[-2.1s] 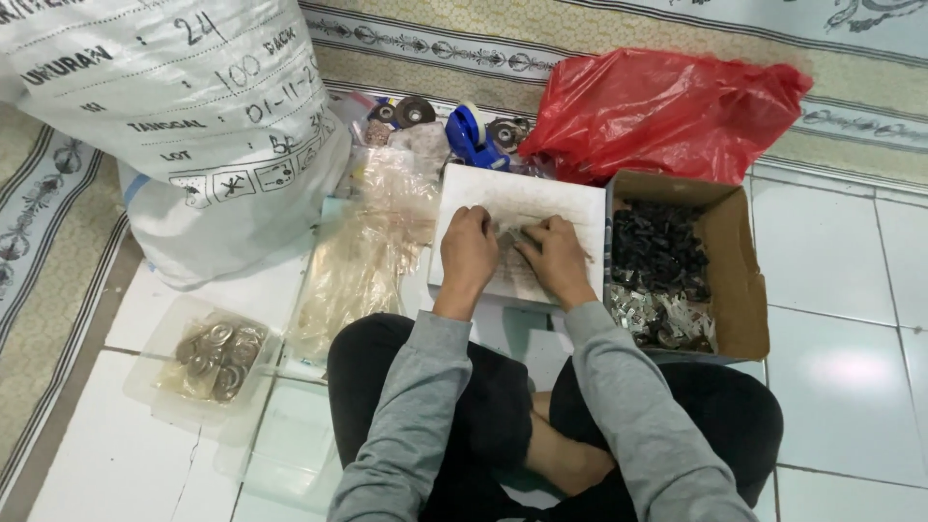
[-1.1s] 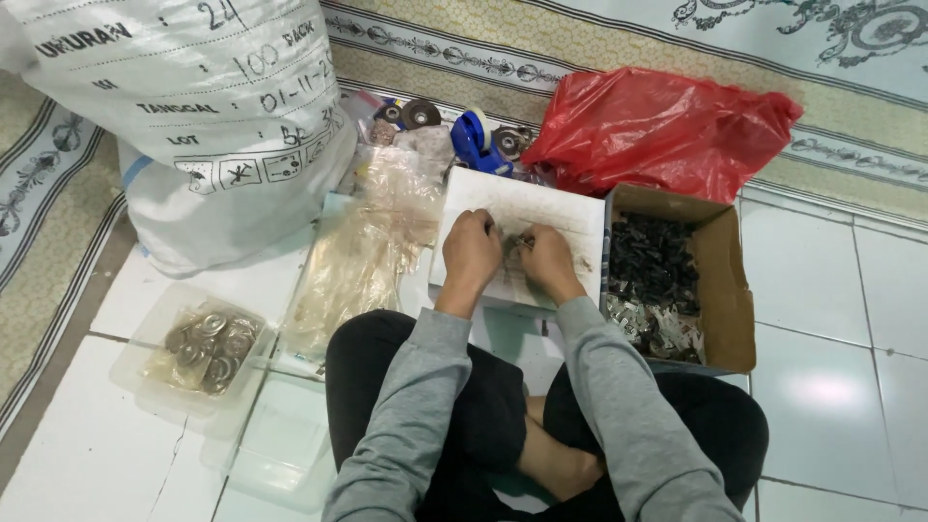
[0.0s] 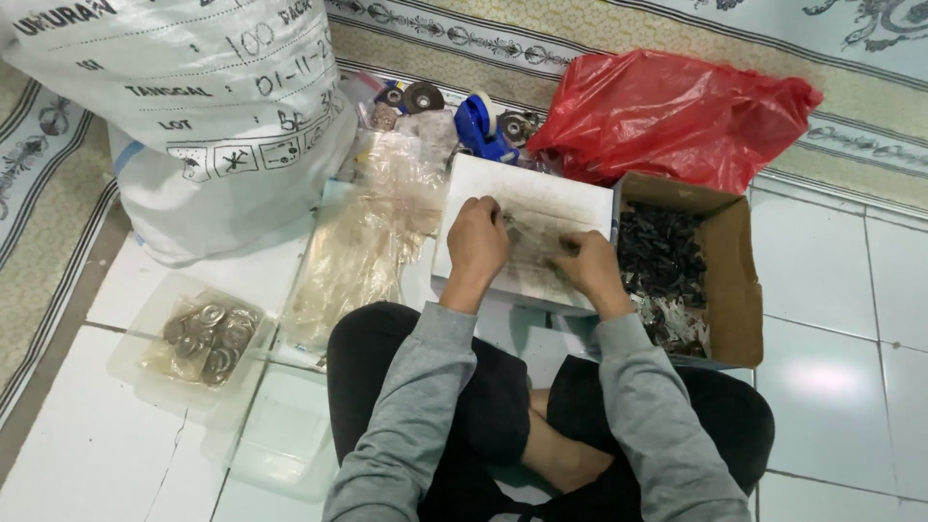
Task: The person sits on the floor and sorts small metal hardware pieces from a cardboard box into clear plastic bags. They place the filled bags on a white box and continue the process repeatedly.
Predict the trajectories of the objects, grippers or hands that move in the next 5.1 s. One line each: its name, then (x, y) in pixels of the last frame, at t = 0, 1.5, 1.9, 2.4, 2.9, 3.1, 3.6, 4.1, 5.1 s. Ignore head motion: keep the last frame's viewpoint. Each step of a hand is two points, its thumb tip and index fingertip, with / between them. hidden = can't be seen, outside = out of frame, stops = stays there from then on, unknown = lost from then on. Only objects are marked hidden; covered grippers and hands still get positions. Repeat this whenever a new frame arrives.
small clear plastic bag of metal pieces: (516, 236) (500, 231) (500, 231) (505, 239) (506, 237) (509, 241) (523, 229) (532, 225) (533, 247)
small silver metal bracket: hidden hidden hidden (515, 225) (497, 214) hidden hidden hidden hidden
left hand: (495, 219)/(497, 214) (480, 212)/(479, 209) (480, 212)/(480, 211) (482, 212)/(485, 210) (486, 211)/(486, 208) (490, 211)/(490, 207) (512, 246)/(508, 218) (536, 249)/(535, 228) (518, 269)/(519, 244)
right hand: (556, 258)/(558, 240) (520, 238)/(520, 228) (519, 244)/(522, 227) (513, 239)/(530, 226) (494, 215)/(502, 212) (507, 221)/(502, 208) (529, 223)/(533, 218) (541, 234)/(543, 222) (549, 265)/(554, 257)

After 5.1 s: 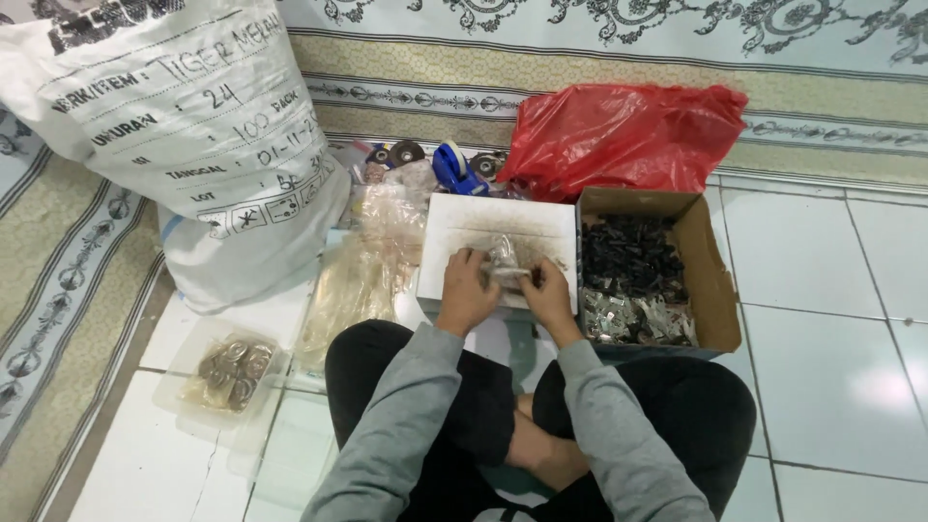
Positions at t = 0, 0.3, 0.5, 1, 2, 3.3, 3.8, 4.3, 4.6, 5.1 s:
left hand: (492, 283)/(491, 261) (497, 280)/(493, 277) (487, 266)/(487, 269) (488, 309)/(489, 312) (490, 272)/(497, 251) (490, 310)/(491, 311) (499, 289)/(486, 281) (495, 283)/(473, 274) (503, 259)/(484, 247) (493, 251)/(482, 236)
right hand: (522, 277)/(527, 270) (508, 288)/(511, 282) (495, 299)/(500, 292) (499, 259)/(497, 236) (517, 333)/(515, 331) (504, 258)/(498, 231) (513, 307)/(514, 289) (520, 303)/(521, 289) (518, 309)/(521, 297) (534, 296)/(537, 295)

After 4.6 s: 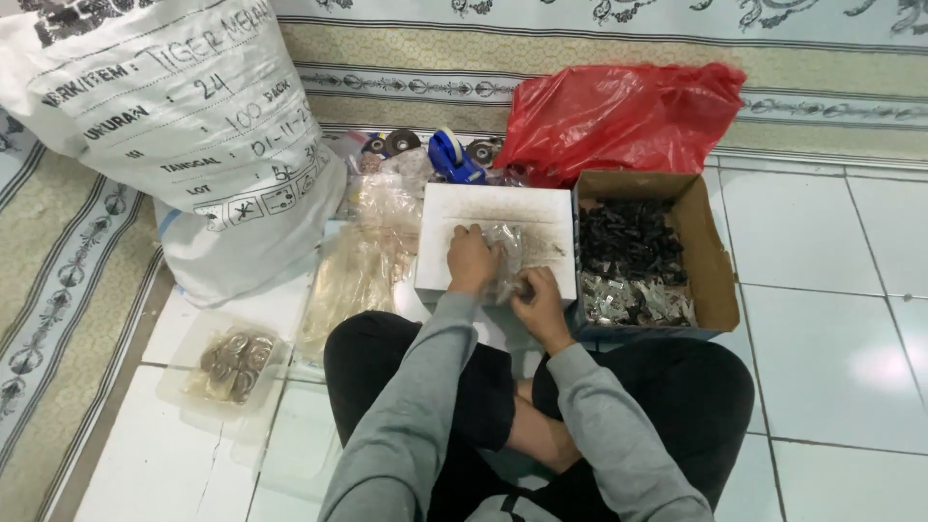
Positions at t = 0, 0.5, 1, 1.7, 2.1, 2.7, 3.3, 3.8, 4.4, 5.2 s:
small clear plastic bag of metal pieces: (503, 255) (507, 251) (509, 248) (507, 236) (513, 243) (505, 241) (506, 246) (507, 248) (507, 241) (511, 231)
left hand: (498, 245)/(478, 233) (487, 237)/(476, 222) (495, 255)/(493, 244) (512, 279)/(498, 268) (521, 245)/(519, 212) (489, 301)/(495, 298) (498, 304)/(493, 295) (501, 299)/(504, 298) (500, 291)/(503, 277) (501, 236)/(500, 217)
right hand: (513, 294)/(516, 282) (528, 281)/(532, 279) (524, 259)/(525, 250) (528, 283)/(517, 264) (535, 299)/(522, 272) (524, 327)/(508, 270) (528, 306)/(504, 273) (529, 287)/(529, 294) (526, 287)/(524, 272) (525, 241)/(519, 217)

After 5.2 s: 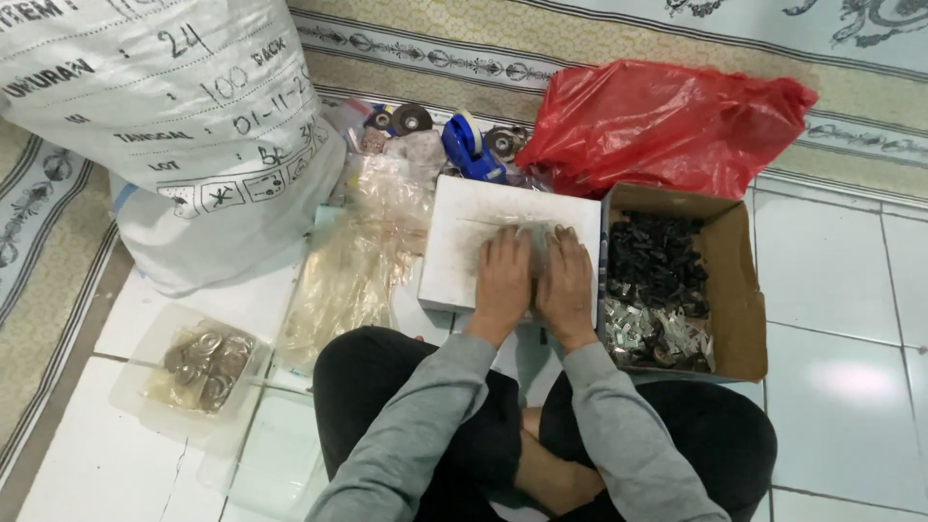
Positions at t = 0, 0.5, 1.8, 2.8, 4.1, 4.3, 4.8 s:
strip of clear tape: hidden hidden hidden hidden (510, 172) (529, 169) (534, 242)
left hand: (525, 255)/(527, 234) (532, 278)/(527, 235) (565, 316)/(547, 277) (565, 321)/(549, 270) (553, 313)/(545, 273) (554, 318)/(548, 270) (561, 323)/(553, 272)
right hand: (551, 263)/(548, 235) (534, 288)/(533, 240) (534, 186)/(534, 173) (496, 152)/(494, 157) (510, 176)/(513, 175) (539, 169)/(540, 164) (536, 249)/(544, 237)

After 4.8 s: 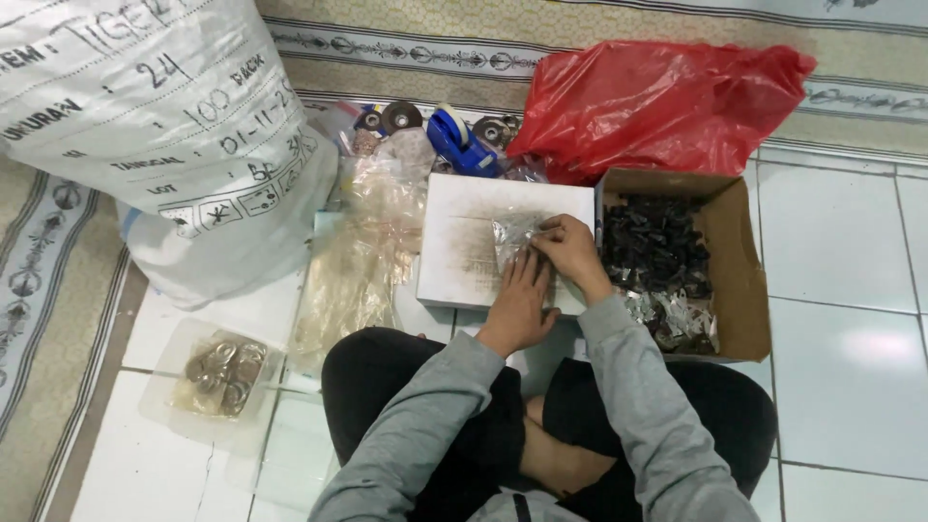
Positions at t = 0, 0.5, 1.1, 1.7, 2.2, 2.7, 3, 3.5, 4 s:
small clear plastic bag of metal pieces: (519, 242) (517, 237) (521, 240) (524, 251) (528, 265) (529, 260) (477, 251) (244, 346) (200, 374)
left hand: (559, 312)/(548, 262) (550, 311)/(526, 260) (529, 285)/(532, 261) (504, 236)/(497, 229) (528, 258)/(520, 251) (520, 267)/(515, 255) (458, 260)/(458, 248) (241, 363)/(242, 359) (226, 412)/(221, 390)
right hand: (532, 239)/(541, 226) (523, 243)/(532, 230) (557, 241)/(565, 243) (547, 237)/(553, 237) (552, 245)/(551, 244) (548, 255)/(557, 247) (489, 248)/(492, 232) (259, 325)/(256, 310) (243, 388)/(227, 379)

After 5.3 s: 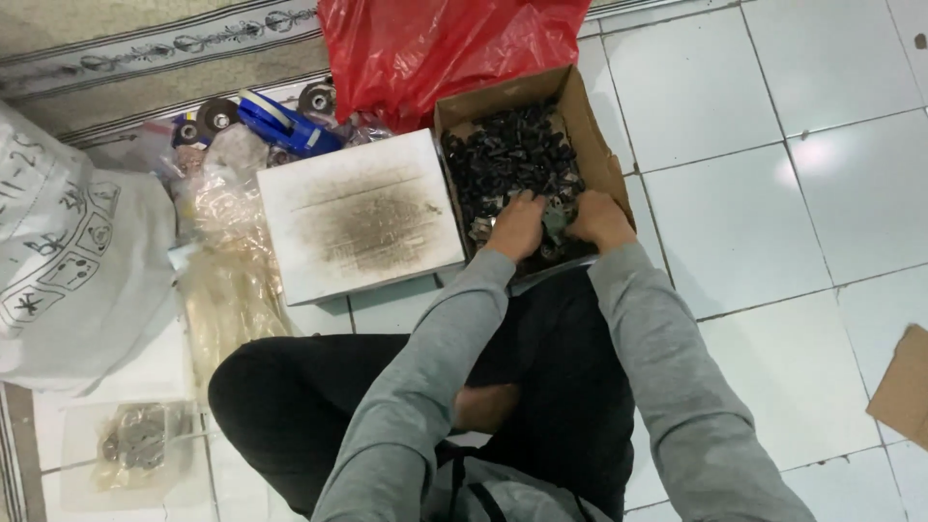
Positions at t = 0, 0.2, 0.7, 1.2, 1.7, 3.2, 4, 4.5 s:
handful of silver metal brackets: (534, 226) (534, 226) (535, 203) (546, 210) (551, 213) (525, 207) (547, 212) (523, 210)
left hand: (532, 219)/(539, 206) (536, 217)/(540, 213) (536, 202)/(536, 188) (556, 202)/(553, 204) (556, 223)/(558, 216) (525, 205)/(530, 199) (554, 210)/(543, 209) (533, 208)/(525, 205)
right hand: (570, 228)/(576, 219) (565, 227)/(568, 220) (562, 221)/(569, 216) (558, 216)/(565, 211) (566, 205)/(570, 203) (563, 216)/(564, 212) (558, 219)/(564, 213) (579, 218)/(580, 226)

